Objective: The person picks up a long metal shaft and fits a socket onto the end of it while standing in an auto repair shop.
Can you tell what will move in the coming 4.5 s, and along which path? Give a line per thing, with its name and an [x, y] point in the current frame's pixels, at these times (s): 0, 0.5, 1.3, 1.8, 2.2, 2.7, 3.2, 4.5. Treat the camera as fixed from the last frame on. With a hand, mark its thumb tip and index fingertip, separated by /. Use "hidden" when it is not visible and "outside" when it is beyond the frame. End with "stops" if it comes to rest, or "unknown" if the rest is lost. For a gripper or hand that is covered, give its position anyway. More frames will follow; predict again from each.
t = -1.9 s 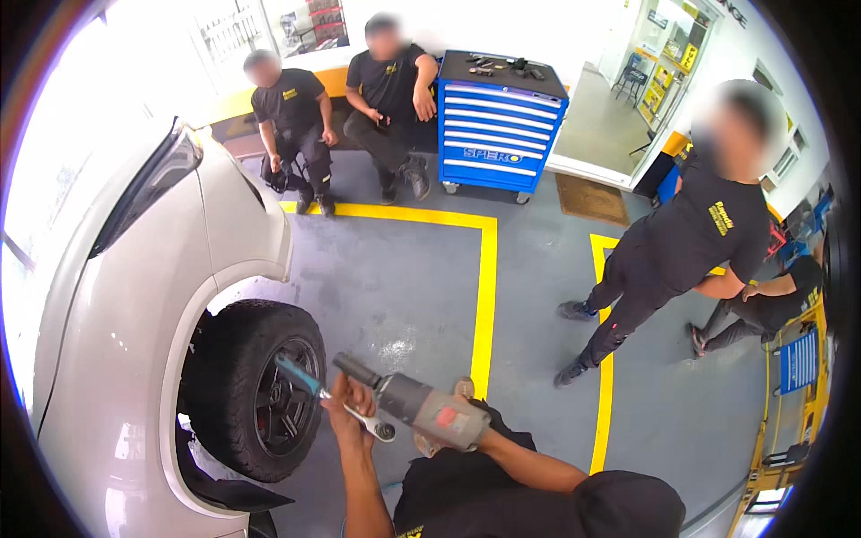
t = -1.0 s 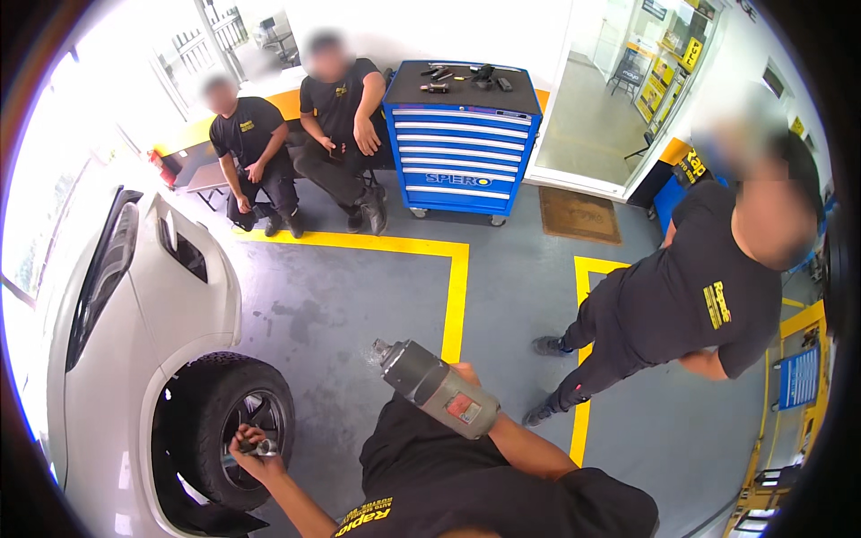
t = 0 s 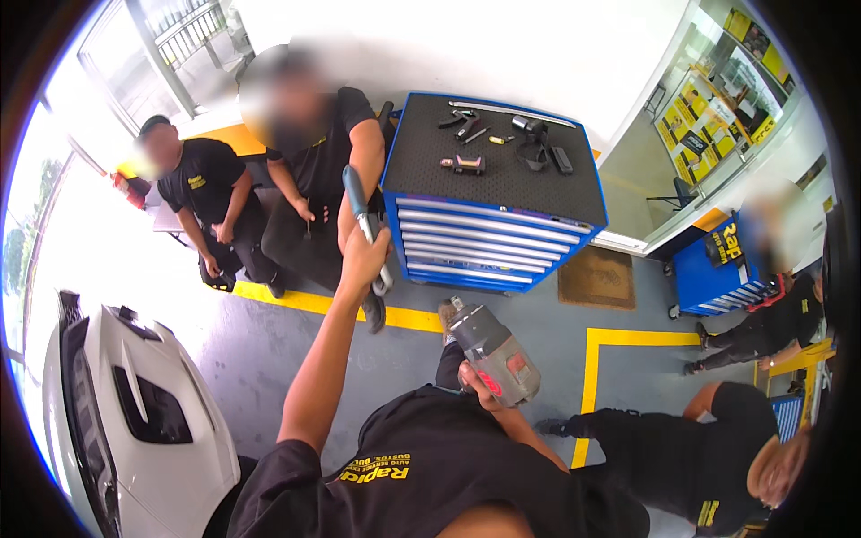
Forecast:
grey pneumatic impact wrench: [492, 352] [485, 227] [454, 147] [440, 167] [450, 82] [457, 89] [455, 127] hidden
ratchet wrench with teal handle: [366, 229] [432, 124] [426, 131] [426, 131] [426, 131] [426, 131] [426, 131] hidden
blue air hose: hidden hidden [425, 238] [398, 370] [433, 351] [418, 350] [375, 471] outside
left hand: [385, 226]/[384, 233] [428, 143]/[416, 133] [433, 231]/[423, 236] [443, 285]/[432, 292] [448, 222]/[464, 233] [368, 381]/[389, 368] [387, 471]/[395, 449] unknown
right hand: [462, 369]/[466, 370] [463, 241]/[465, 241] [435, 157]/[420, 153] [429, 196]/[418, 204] [461, 115]/[446, 120] [472, 100]/[469, 83] [467, 132]/[462, 120] outside

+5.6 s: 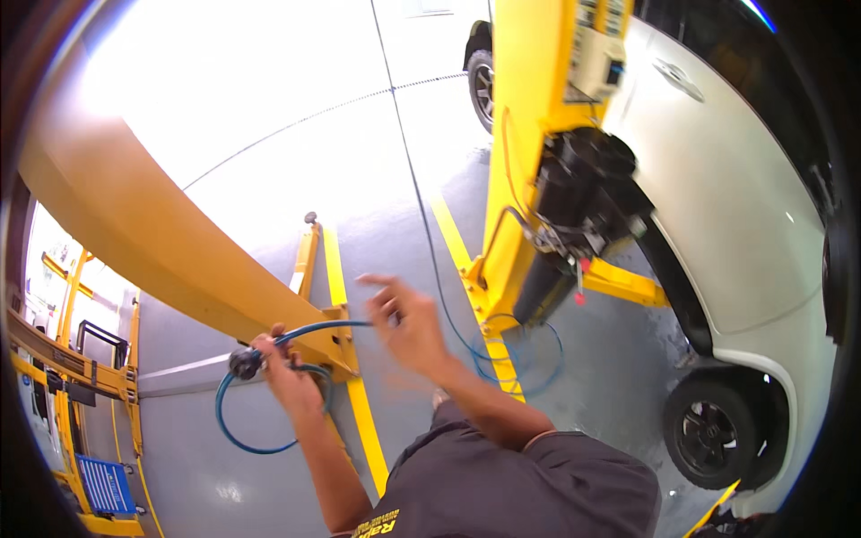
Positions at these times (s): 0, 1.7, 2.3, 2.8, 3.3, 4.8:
blue air hose: [323, 325] [365, 105] [354, 108] [308, 94] [341, 101] [343, 60]
left hand: [255, 344]/[272, 336] [331, 47]/[338, 48] [348, 45]/[353, 49] [330, 45]/[336, 48] [341, 45]/[347, 49] [337, 25]/[342, 32]
right hand: [369, 305]/[366, 278] [418, 91]/[418, 98] [354, 162]/[355, 168] [340, 1]/[348, 6] unknown

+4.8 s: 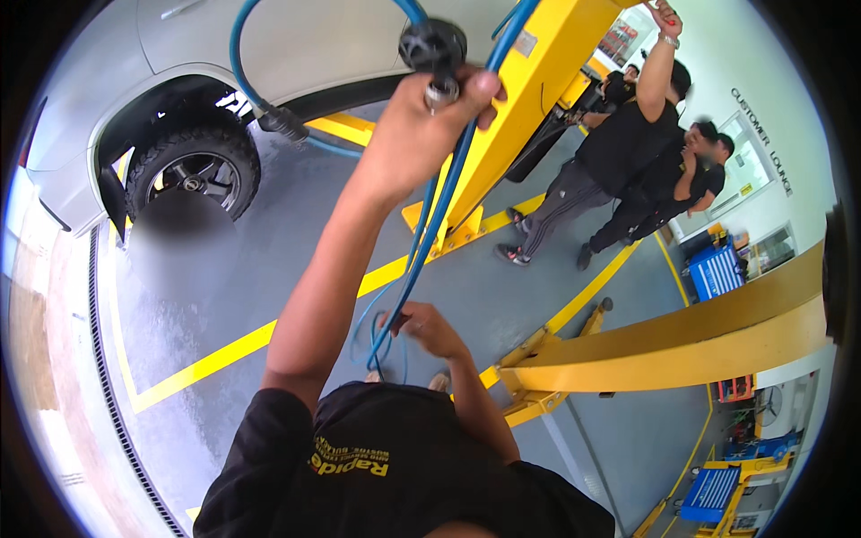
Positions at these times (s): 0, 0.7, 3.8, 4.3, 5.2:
blue air hose: [437, 222] [440, 311] [342, 193] [514, 223] [507, 171]
left hand: [503, 82]/[492, 109] [366, 172]/[378, 158] [513, 153]/[494, 167] outside/[575, 7] [480, 222]/[469, 216]
right hand: [409, 321]/[394, 313] [524, 241]/[519, 280] unknown

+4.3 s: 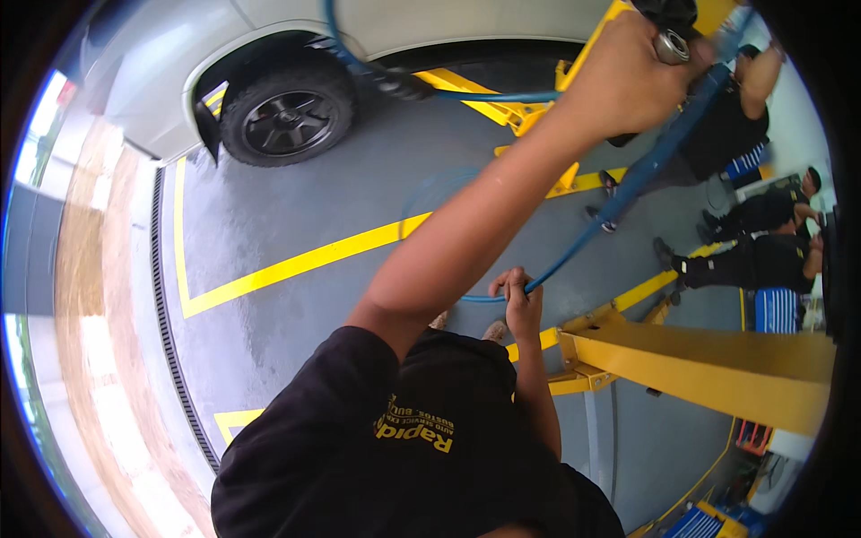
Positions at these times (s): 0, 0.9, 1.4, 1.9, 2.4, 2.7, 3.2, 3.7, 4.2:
blue air hose: [592, 231] [592, 207] [661, 149] [594, 207] [542, 266] [563, 177] [588, 159] [555, 179] [529, 289]
left hand: [690, 60]/[680, 68] [567, 227]/[561, 215] unknown

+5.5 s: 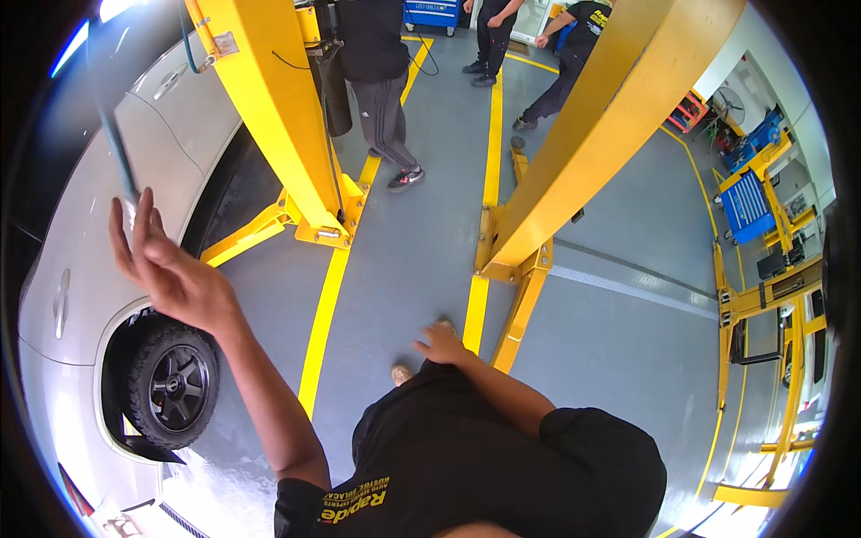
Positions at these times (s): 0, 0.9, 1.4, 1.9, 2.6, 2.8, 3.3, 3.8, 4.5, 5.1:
left hand: [166, 222]/[149, 193] [381, 397]/[379, 400] [414, 365]/[416, 364] [420, 316]/[419, 317] [390, 242]/[389, 248] [400, 215]/[398, 221] [412, 152]/[411, 159] [433, 100]/[428, 104] [499, 53]/[499, 62] [476, 57]/[473, 69]
right hand: [415, 349]/[422, 334] [492, 323]/[490, 320] [481, 327]/[475, 329] [481, 317]/[481, 318] [500, 237]/[486, 245] [490, 208]/[481, 222] [467, 141]/[464, 160] [484, 142]/[483, 154] [500, 88]/[496, 90] [507, 84]/[507, 89]

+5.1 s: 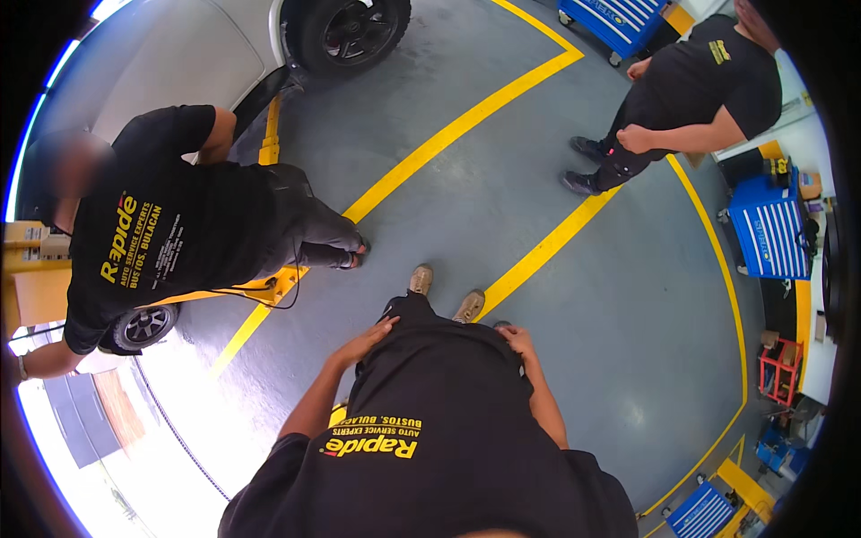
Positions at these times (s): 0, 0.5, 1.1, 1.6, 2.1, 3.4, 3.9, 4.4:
left hand: [391, 325]/[400, 317] [365, 364]/[363, 364] [373, 305]/[372, 302] [441, 298]/[446, 292] [442, 294]/[451, 295] [440, 300]/[445, 300] stops
right hand: [499, 328]/[497, 329] [505, 306]/[503, 312] [477, 296]/[479, 295] [400, 276]/[399, 272] [410, 265]/[410, 280] stops

